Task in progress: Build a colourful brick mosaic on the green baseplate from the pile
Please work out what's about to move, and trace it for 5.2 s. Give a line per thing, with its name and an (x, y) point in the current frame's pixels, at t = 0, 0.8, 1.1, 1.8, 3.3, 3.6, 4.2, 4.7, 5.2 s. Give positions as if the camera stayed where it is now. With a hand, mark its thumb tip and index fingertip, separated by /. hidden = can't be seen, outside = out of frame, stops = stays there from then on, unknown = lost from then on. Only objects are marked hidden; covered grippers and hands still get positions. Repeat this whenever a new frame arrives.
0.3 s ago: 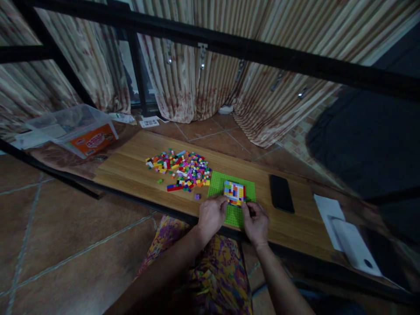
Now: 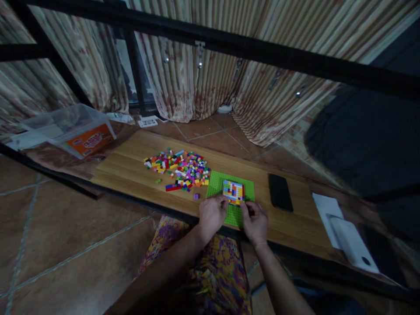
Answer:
left hand: (227, 202)/(229, 202) (225, 208)/(228, 198) (225, 210)/(229, 199) (222, 210)/(226, 200) (223, 205)/(228, 200) (222, 209)/(229, 201) (219, 211)/(225, 200) (192, 188)/(194, 185) (194, 188)/(195, 186)

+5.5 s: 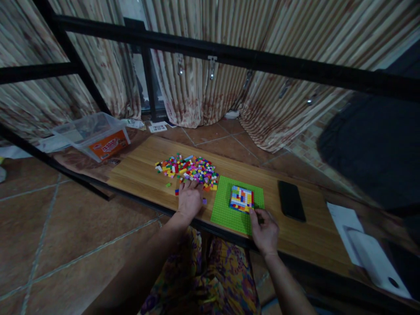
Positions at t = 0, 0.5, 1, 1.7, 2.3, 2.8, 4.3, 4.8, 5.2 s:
long white brick: hidden hidden (218, 198) (238, 203) stops
left hand: (202, 191)/(203, 188) (202, 192)/(204, 192) (219, 197)/(223, 197) (230, 205)/(236, 206) (229, 205)/(234, 206) (229, 204)/(235, 202) (231, 202)/(233, 196) (232, 202)/(232, 197) (226, 207)/(229, 201)
right hand: (252, 211)/(252, 214) (251, 211)/(252, 214) (252, 211)/(252, 214) (252, 211)/(252, 214) (252, 211)/(252, 214) (252, 211)/(252, 214) (252, 210)/(252, 214) (251, 210)/(252, 214) (251, 195)/(251, 191)

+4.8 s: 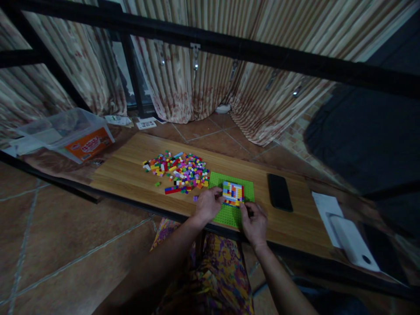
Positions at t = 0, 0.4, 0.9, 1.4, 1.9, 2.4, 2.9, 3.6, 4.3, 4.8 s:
green baseplate with brick mosaic: (230, 199) (232, 201) (232, 211) (239, 204) (233, 202) (233, 202) (233, 202) (233, 202) (233, 202) (235, 199)
left hand: (223, 198)/(223, 192) (217, 203)/(219, 196) (205, 208)/(209, 202) (194, 210)/(200, 202) (188, 213)/(196, 206) (190, 209)/(196, 202) (208, 205)/(212, 207) (219, 192)/(224, 192) (222, 183)/(225, 176) (228, 178)/(232, 177)
right hand: (241, 204)/(242, 208) (241, 190)/(241, 185) (232, 212)/(236, 192) (235, 196)/(257, 195) (247, 177)/(261, 174) (222, 182)/(232, 172) (223, 184)/(230, 176) (222, 182)/(228, 176) (252, 177)/(248, 175) (250, 186)/(246, 185)

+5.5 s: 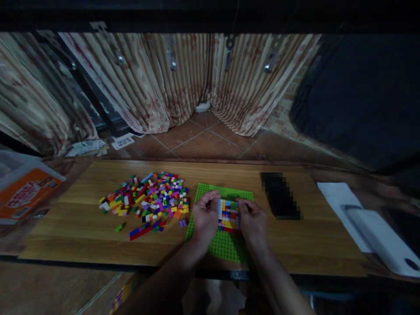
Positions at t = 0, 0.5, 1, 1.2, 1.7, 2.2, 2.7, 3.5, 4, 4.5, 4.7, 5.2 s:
small purple brick: (184, 223) (184, 223) (184, 223) (186, 223) (187, 214) (231, 190) (232, 195) (229, 198) stops
left hand: (217, 197)/(219, 193) (217, 198)/(222, 193) (175, 180)/(178, 176) (161, 178)/(162, 174) (178, 183)/(181, 180) (201, 194)/(205, 190) (210, 201)/(214, 196) (211, 202)/(216, 200) (211, 203)/(217, 200) (212, 203)/(217, 201) (212, 203)/(216, 200) (212, 204)/(216, 197)
right hand: (240, 199)/(234, 201) (237, 199)/(234, 200) (190, 223)/(185, 219) (182, 228)/(178, 223) (182, 219)/(181, 215) (229, 193)/(229, 189) (233, 197)/(230, 194) (232, 200)/(227, 197) (231, 200)/(225, 198) (232, 201)/(226, 197) (232, 201)/(226, 197) (241, 194)/(241, 207)

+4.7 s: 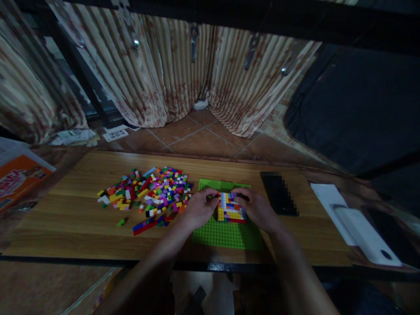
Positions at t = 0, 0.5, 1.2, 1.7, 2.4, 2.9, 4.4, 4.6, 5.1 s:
long red brick: (145, 228) (145, 228) (145, 228) (148, 223) (152, 214) (183, 190) (183, 189) (201, 189) (219, 189)
left hand: (217, 200)/(221, 197) (217, 200)/(220, 194) (222, 200)/(223, 191) (157, 171)/(158, 165) (133, 175)/(135, 170) (181, 190)/(185, 192) (181, 188)/(180, 186) (199, 192)/(199, 190) (217, 190)/(218, 189)
right hand: (236, 198)/(230, 194) (245, 191)/(244, 204) (241, 188)/(241, 188) (170, 232)/(163, 229) (152, 220)/(149, 212) (183, 197)/(184, 188) (193, 193)/(187, 192) (220, 188)/(215, 186) (259, 184)/(253, 184)

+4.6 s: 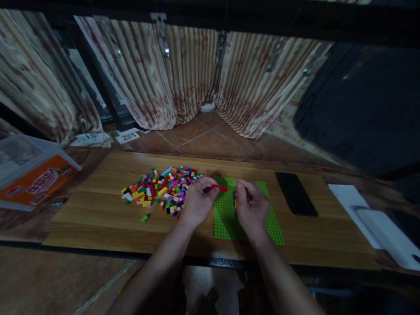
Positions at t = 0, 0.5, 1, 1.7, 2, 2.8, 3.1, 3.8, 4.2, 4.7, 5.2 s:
long red brick: (220, 187) (236, 188) (246, 193) (248, 193) stops
long red brick: hidden hidden hidden hidden hidden hidden hidden hidden (225, 177) (248, 193) (258, 190)
left hand: (219, 189)/(218, 188) (235, 188)/(236, 187) (246, 198)/(246, 195) (250, 201)/(253, 199) (251, 202)/(254, 199) (253, 205)/(255, 203) (201, 178)/(203, 175) (158, 184)/(157, 182) (221, 184)/(220, 183) (246, 189)/(246, 196) (233, 190)/(234, 187)
right hand: (241, 186)/(234, 183) (278, 182)/(271, 182) (263, 190)/(256, 187) (252, 189)/(244, 186) (251, 190)/(244, 187) (249, 192)/(244, 189) (250, 190)/(246, 189) (265, 184)/(260, 185) (262, 184)/(257, 181) (254, 194)/(248, 190) (265, 192)/(263, 194)

